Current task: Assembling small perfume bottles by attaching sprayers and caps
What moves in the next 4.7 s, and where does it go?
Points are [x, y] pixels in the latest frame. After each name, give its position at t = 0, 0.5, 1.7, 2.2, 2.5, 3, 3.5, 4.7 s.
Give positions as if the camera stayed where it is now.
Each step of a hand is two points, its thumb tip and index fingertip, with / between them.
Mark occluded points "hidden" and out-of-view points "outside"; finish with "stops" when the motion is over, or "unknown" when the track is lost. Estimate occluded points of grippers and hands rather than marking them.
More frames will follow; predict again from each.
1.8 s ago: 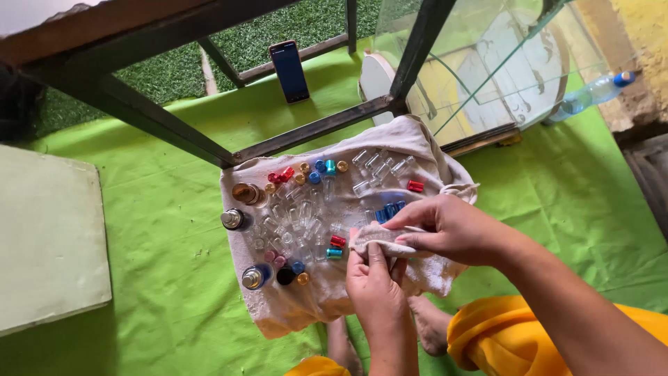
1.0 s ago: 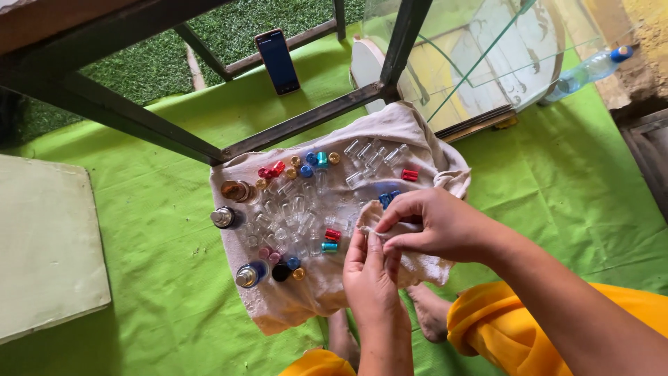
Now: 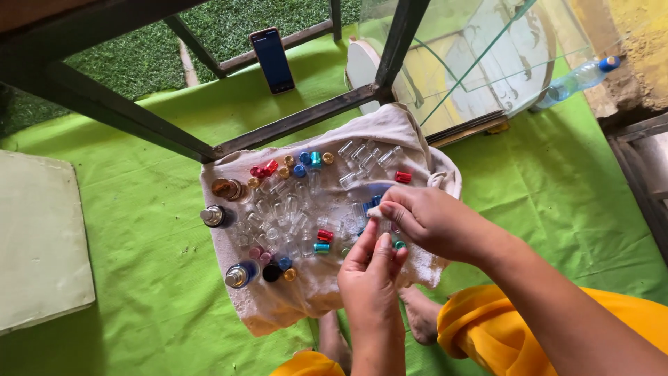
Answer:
clear textured glass perfume bottle: [383, 232] [375, 225] [385, 220] [374, 221] [376, 219] [380, 219] [382, 218] [382, 236]
left hand: [388, 237]/[376, 220] [385, 226]/[354, 207] [373, 233]/[383, 217] [342, 224]/[381, 228] [367, 227]/[373, 213] [355, 227]/[380, 225] [381, 228]/[352, 202] [370, 234]/[375, 208]
right hand: [383, 207]/[389, 221] [385, 195]/[403, 214] [388, 191]/[405, 213] [385, 190]/[399, 212] [387, 187]/[406, 213] [387, 191]/[407, 214] [393, 182]/[412, 206] [383, 203]/[400, 200]

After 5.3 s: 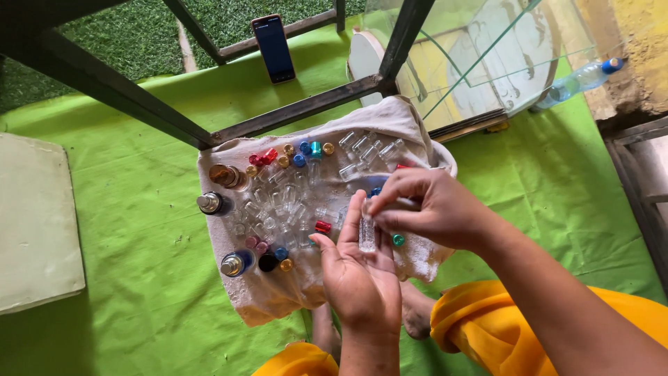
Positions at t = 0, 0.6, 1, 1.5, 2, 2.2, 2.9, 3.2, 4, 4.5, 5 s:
clear textured glass perfume bottle: [367, 228] [368, 228] [304, 242] [198, 266] [276, 263] [283, 259] [330, 283] [351, 250] [330, 212] [335, 210] [346, 217]
gold metal cap: [286, 264] [286, 264] [286, 264] [286, 264] [303, 259] [310, 256] [345, 244] [365, 220] hidden hidden [366, 216]
pale pink towel: [325, 210] [325, 210] [328, 208] [334, 215] [335, 215] [336, 214] [346, 210] [337, 202] [333, 215] stops
left hand: [313, 234]/[362, 192] [379, 232]/[365, 200] [322, 227]/[301, 219] [183, 269]/[177, 248] [288, 268]/[275, 263] [270, 271]/[275, 271] [344, 247]/[335, 248] [358, 221]/[361, 209] [367, 200]/[366, 199] [369, 200]/[368, 198] [389, 207]/[384, 212]
right hand: [378, 224]/[371, 217] [380, 226]/[368, 223] [418, 178]/[407, 177] [401, 201]/[398, 203] [394, 206]/[386, 212] [396, 203]/[387, 208] [386, 211]/[368, 194] [385, 203]/[378, 201] [382, 189]/[368, 191] [392, 181]/[404, 180] [385, 198]/[380, 191]

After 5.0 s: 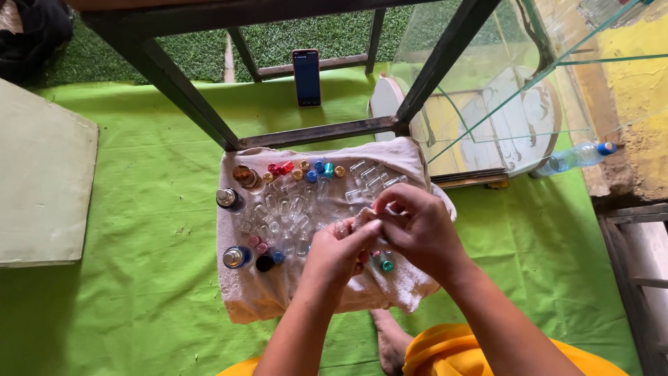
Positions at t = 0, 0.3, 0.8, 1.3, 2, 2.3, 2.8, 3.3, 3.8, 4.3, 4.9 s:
clear textured glass perfume bottle: [340, 230] [332, 226] [326, 224] [326, 226] [322, 225] [327, 225] [332, 227] [327, 226] [328, 223] [338, 238] [339, 237]
gold metal cap: [358, 232] [354, 242] [351, 242] [349, 241] [349, 245] [349, 246] [351, 248] [353, 249] [351, 239] [358, 220] [360, 225]
left hand: [380, 228]/[374, 232] [369, 221]/[368, 222] [357, 209]/[357, 206] [362, 205]/[364, 215] [356, 214]/[356, 209] [365, 220]/[359, 209] [364, 224]/[365, 218] [379, 218]/[374, 217] [357, 207]/[362, 219] [348, 212]/[351, 210] [348, 208]/[354, 221]
right hand: [377, 218]/[374, 211] [376, 216]/[368, 218] [368, 224]/[363, 218] [372, 221]/[365, 216] [369, 221]/[363, 218] [378, 217]/[365, 208] [372, 224]/[366, 220] [377, 220]/[377, 228] [372, 221]/[367, 216] [377, 217]/[374, 211] [374, 236]/[368, 227]

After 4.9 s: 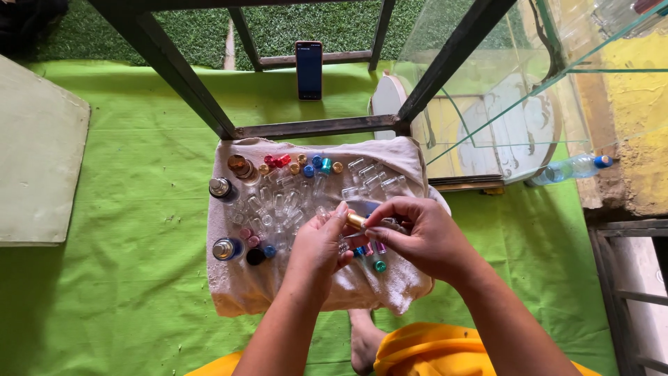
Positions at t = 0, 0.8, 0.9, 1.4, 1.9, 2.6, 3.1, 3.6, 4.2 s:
gold metal cap: [357, 220] [364, 220] [364, 219] [367, 220] [369, 221] [362, 217] [367, 217] [371, 225] [373, 223]
left hand: [345, 203]/[351, 216] [357, 211]/[356, 214] [362, 211]/[359, 211] [366, 203]/[369, 230] [380, 224]/[371, 213] [361, 210]/[363, 215] [366, 206]/[367, 223] [371, 214]/[368, 237] [373, 209]/[375, 229]
right hand: [371, 232]/[365, 223] [381, 235]/[373, 222] [384, 234]/[372, 222] [379, 226]/[377, 219] [379, 217]/[386, 211] [375, 213]/[371, 192] [377, 223]/[378, 213] [388, 227]/[381, 221] [383, 226]/[377, 217]

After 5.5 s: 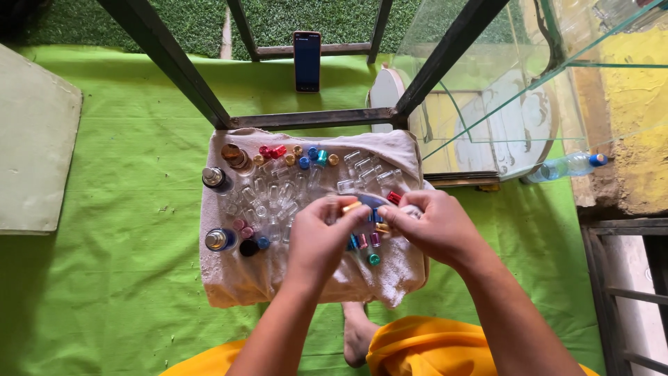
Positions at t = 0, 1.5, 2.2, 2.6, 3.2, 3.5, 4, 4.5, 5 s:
clear textured glass perfume bottle: [336, 214] [349, 230] [353, 218] [352, 215] [299, 185] [302, 180] [273, 173] [313, 217] hidden
gold metal cap: [352, 207] [369, 202] [381, 208] [380, 210] [392, 213] [405, 230] [395, 236] hidden hidden
left hand: [372, 212]/[359, 204] [358, 205]/[363, 204] [363, 224]/[368, 198] [363, 224]/[366, 203] [296, 170]/[294, 172] [319, 181]/[308, 167] [259, 141]/[270, 159] [335, 257]/[326, 246] [332, 251]/[328, 235]
right hand: [389, 215]/[396, 228] [371, 215]/[370, 196] [387, 217]/[376, 198] [383, 202]/[381, 228] [395, 226]/[393, 213] [406, 236]/[406, 228] [396, 248]/[404, 236] [370, 226]/[381, 238] [366, 231]/[371, 228]

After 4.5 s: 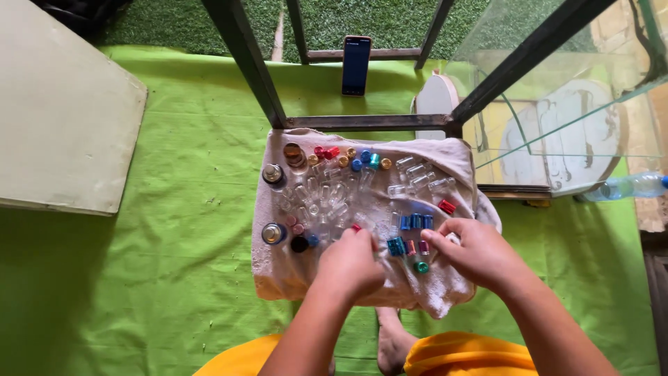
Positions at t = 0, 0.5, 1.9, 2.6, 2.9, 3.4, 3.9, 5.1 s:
light green metal cap: hidden hidden hidden [406, 228] [403, 215] [410, 216] [399, 217] [414, 219]
pale pink towel: [367, 216] [370, 213] [379, 238] [375, 230] [380, 221] [380, 210] [381, 212] [374, 216]
left hand: [381, 266]/[372, 254] [377, 260]/[373, 243] [348, 244]/[357, 243] [407, 239]/[407, 219] [402, 222]/[405, 213] [402, 217]/[406, 225] [388, 200]/[390, 235] [418, 230]/[415, 209]
right hand: [422, 238]/[431, 252] [418, 243]/[423, 241] [456, 316]/[455, 332] [423, 234]/[417, 223] [434, 229]/[418, 222] [417, 219]/[422, 217] [405, 229]/[403, 219] [421, 227]/[418, 227]

